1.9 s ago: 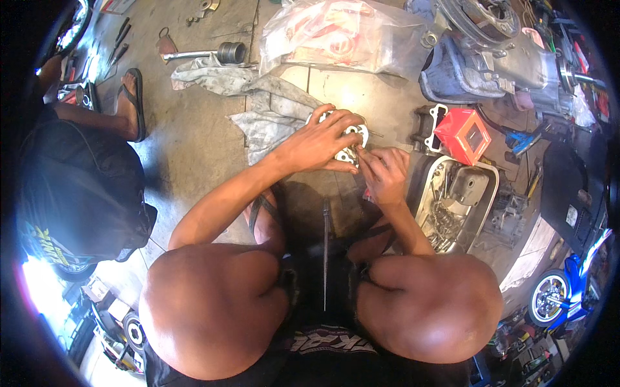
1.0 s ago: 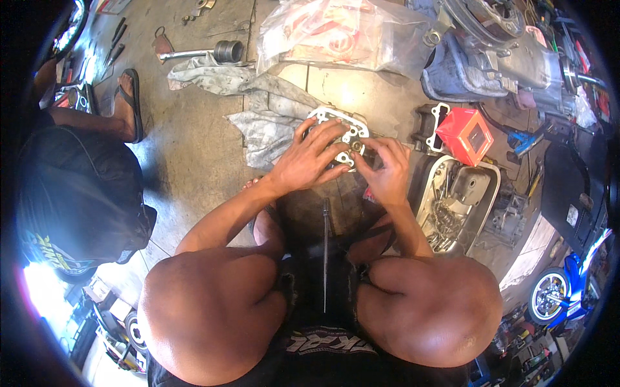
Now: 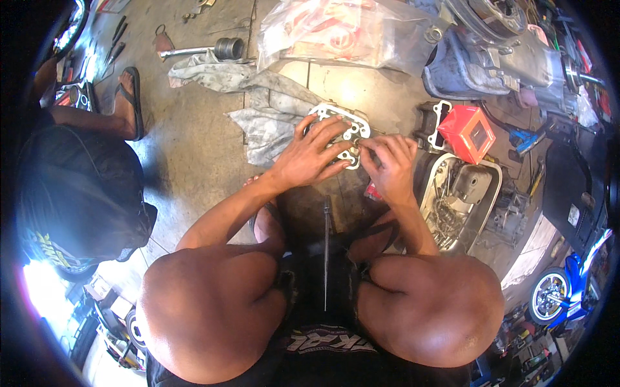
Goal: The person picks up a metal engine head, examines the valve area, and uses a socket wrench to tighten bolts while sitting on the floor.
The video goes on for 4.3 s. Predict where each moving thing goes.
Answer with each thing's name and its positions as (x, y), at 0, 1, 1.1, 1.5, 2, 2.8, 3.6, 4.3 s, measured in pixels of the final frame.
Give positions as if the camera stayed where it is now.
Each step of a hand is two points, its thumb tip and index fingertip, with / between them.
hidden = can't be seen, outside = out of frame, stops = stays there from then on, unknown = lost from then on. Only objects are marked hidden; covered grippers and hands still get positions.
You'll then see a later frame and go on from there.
small plastic parts bag with red label: (374, 191) (374, 191) (374, 191) (374, 191) (395, 194) (341, 202) stops
left hand: (345, 164)/(349, 145) (349, 166)/(356, 147) (346, 166)/(358, 149) (343, 165)/(354, 149) (349, 198)/(350, 171) (323, 177)/(329, 173) (326, 179)/(331, 174) (327, 180)/(333, 176)
right hand: (366, 149)/(366, 143) (375, 152)/(378, 141) (377, 154)/(381, 142) (397, 177)/(407, 159) (407, 179)/(410, 173) (365, 153)/(368, 136) stops

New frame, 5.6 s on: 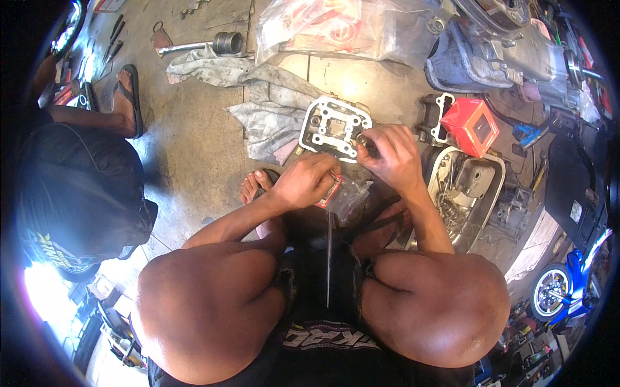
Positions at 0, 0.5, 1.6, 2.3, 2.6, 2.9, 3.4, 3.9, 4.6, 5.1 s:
small plastic parts bag with red label: (344, 196) (343, 197) (343, 197) (341, 199) (342, 199) (344, 200) (375, 164) (380, 138) (396, 140) (378, 132)
left hand: (327, 175)/(333, 171) (326, 177)/(333, 173) (331, 180)/(333, 174) (331, 184)/(331, 176) (329, 184)/(332, 177) (333, 183)/(337, 176) (359, 159)/(361, 142) (350, 140)/(360, 128) (357, 140)/(361, 113) (370, 120)/(374, 100)
right hand: (364, 144)/(370, 133) (361, 143)/(367, 132) (368, 145)/(372, 134) (364, 144)/(365, 137) (365, 150)/(364, 139) (372, 152)/(366, 142) (374, 163)/(385, 139) (369, 138)/(386, 125) (397, 134)/(400, 123) (377, 140)/(382, 130)

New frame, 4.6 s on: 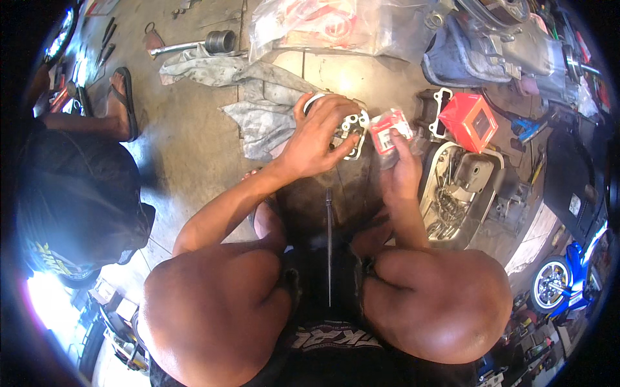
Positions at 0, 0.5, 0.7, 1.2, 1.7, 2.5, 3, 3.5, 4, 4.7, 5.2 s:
metal engine cylinder head: (337, 126) (337, 126) (337, 126) (337, 126) (337, 126) (327, 123) (315, 116) (318, 116) (315, 111) (312, 103) (324, 92)
T-handle socket wrench: (329, 248) (329, 248) (329, 248) (329, 248) (329, 248) (328, 255) (367, 248) (427, 221) (427, 204) (430, 179) (417, 178)
small plastic parts bag with red label: (393, 136) (375, 129) (377, 128) (374, 125) (375, 128) (375, 136) (372, 131) (374, 131) (374, 132) (378, 136) (378, 136)
left hand: (354, 138)/(358, 111) (367, 117)/(370, 98) (358, 126)/(361, 110) (351, 141)/(356, 128) (350, 139)/(355, 128) (355, 143)/(364, 132) (351, 140)/(360, 129) (352, 141)/(361, 132) (352, 141)/(361, 131) (351, 145)/(362, 133) (359, 149)/(370, 135)
right hand: (395, 131)/(397, 119) (374, 137)/(379, 127) (378, 135)/(381, 125) (366, 138)/(368, 130) (357, 137)/(362, 128) (331, 328)/(318, 293) (376, 305)/(382, 295) (488, 314)/(493, 290) (488, 287)/(520, 242) (498, 224)/(495, 221) (472, 264)/(474, 242)

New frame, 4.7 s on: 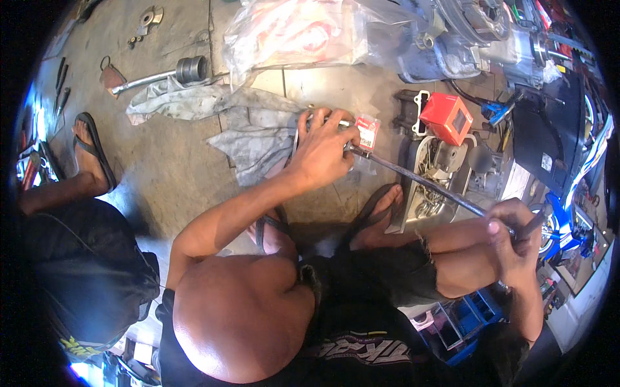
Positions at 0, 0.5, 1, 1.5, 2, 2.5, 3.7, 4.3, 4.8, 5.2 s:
T-handle socket wrench: (431, 186) (423, 179) (426, 179) (420, 188) (418, 189) (411, 178) (439, 206) (408, 244) (359, 266) (362, 271)
left hand: (345, 156)/(354, 143) (353, 158)/(361, 143) (346, 153)/(355, 137) (326, 128)/(325, 117) (325, 129)/(323, 119) (325, 134)/(322, 124) (323, 125)/(321, 118) (318, 124)/(322, 117) (314, 110)/(321, 104) (325, 146)/(339, 133)
right hand: (491, 217)/(487, 213) (476, 248)/(474, 232) (470, 224)/(458, 227) (452, 239)/(441, 242) (438, 243)/(428, 243) (439, 245)/(429, 248) (443, 240)/(435, 239) (403, 276)/(403, 269) (354, 299)/(350, 285) (363, 300)/(358, 284)

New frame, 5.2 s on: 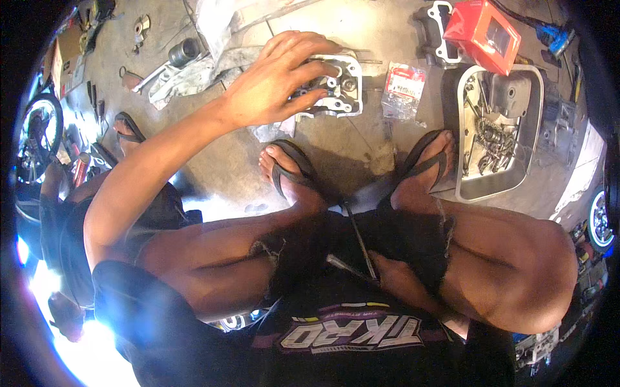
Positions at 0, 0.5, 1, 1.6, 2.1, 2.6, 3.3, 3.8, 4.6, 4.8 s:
metal engine cylinder head: (329, 86) (329, 86) (324, 86) (208, 118) (192, 145) (247, 100) (282, 74) (277, 76) (326, 86) (333, 79)
T-handle socket wrench: (361, 244) (367, 252) (370, 253) (365, 236) (364, 239) (410, 216) (371, 156) stops
left hand: (317, 91)/(330, 73) (335, 101)/(353, 63) (319, 98)/(339, 47) (157, 124)/(191, 88) (154, 138)/(169, 109) (216, 112)/(205, 82) (245, 96)/(238, 86) (240, 101)/(257, 93) (281, 65)/(306, 62) (288, 58)/(311, 57)
right hand: (380, 274)/(380, 253) (483, 279)/(493, 272) (491, 275)/(496, 267) (406, 258)/(407, 243) (380, 253)/(376, 232) (409, 244)/(406, 230) (364, 131)/(361, 82) (323, 103)/(338, 43) (361, 84)/(354, 58) (362, 77)/(357, 55)

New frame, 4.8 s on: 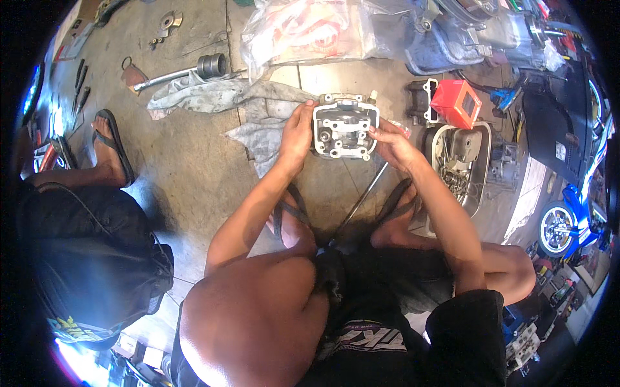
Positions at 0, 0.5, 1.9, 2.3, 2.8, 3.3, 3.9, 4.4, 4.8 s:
metal engine cylinder head: (345, 127) (351, 143) (337, 127) stops
T-handle socket wrench: (362, 198) (362, 198) (362, 198) (362, 198) (362, 198) (362, 198) (368, 197) (376, 230) (429, 210)
small plastic parts bag with red label: (400, 130) (400, 130) (400, 130) (400, 130) (400, 130) (400, 130) (400, 130) (409, 207) (383, 169)
left hand: (308, 102)/(320, 107) (314, 120)/(323, 121) (305, 113)/(312, 109) (310, 112)/(316, 109) (309, 111)/(315, 106) (328, 124)/(327, 107) (364, 161)/(366, 140) (382, 197)/(399, 186) (382, 169)/(382, 151)
right hand: (367, 128)/(357, 112) (373, 144)/(365, 132) (361, 129)/(360, 120) (364, 135)/(362, 124) (361, 133)/(359, 121) (373, 135)/(379, 124) (393, 171)/(396, 159) (419, 228)/(421, 213) (464, 239)/(468, 226)

